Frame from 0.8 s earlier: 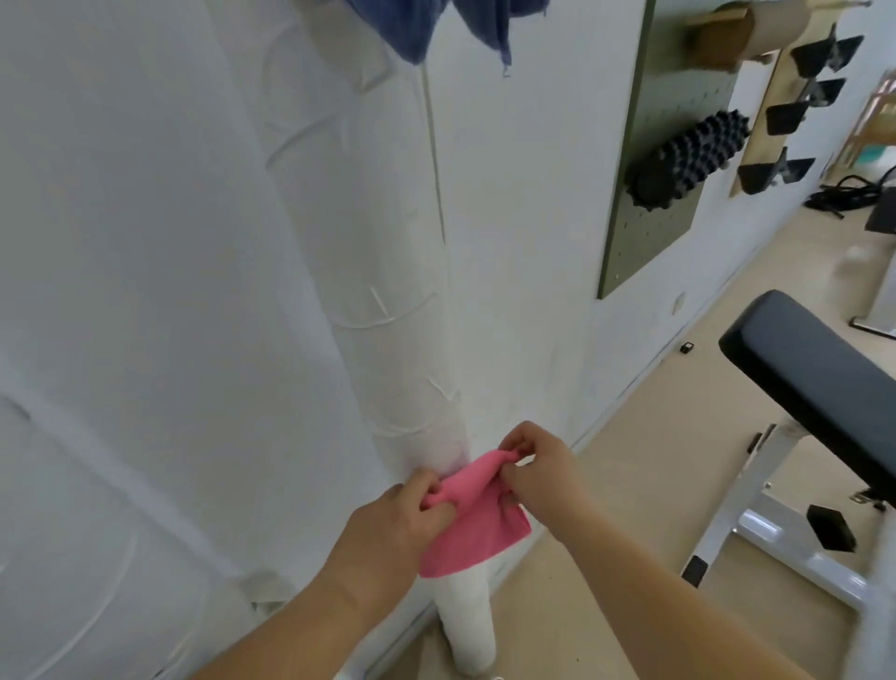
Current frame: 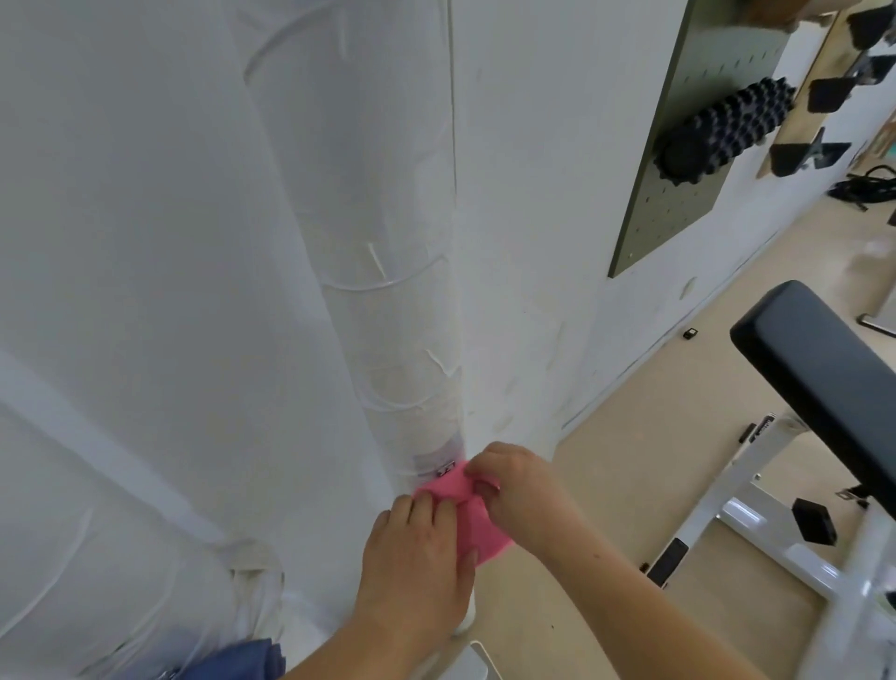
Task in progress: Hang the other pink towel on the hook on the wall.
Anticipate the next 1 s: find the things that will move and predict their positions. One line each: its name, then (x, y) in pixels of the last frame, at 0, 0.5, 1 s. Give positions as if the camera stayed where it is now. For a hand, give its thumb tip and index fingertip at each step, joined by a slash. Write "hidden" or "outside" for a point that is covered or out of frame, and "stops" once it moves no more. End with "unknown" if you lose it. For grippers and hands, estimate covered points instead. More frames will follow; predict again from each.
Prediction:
left hand: (476, 542)/(459, 504) (475, 528)/(455, 473) (468, 543)/(447, 471)
right hand: (483, 487)/(473, 488) (481, 520)/(451, 487) (480, 524)/(448, 485)

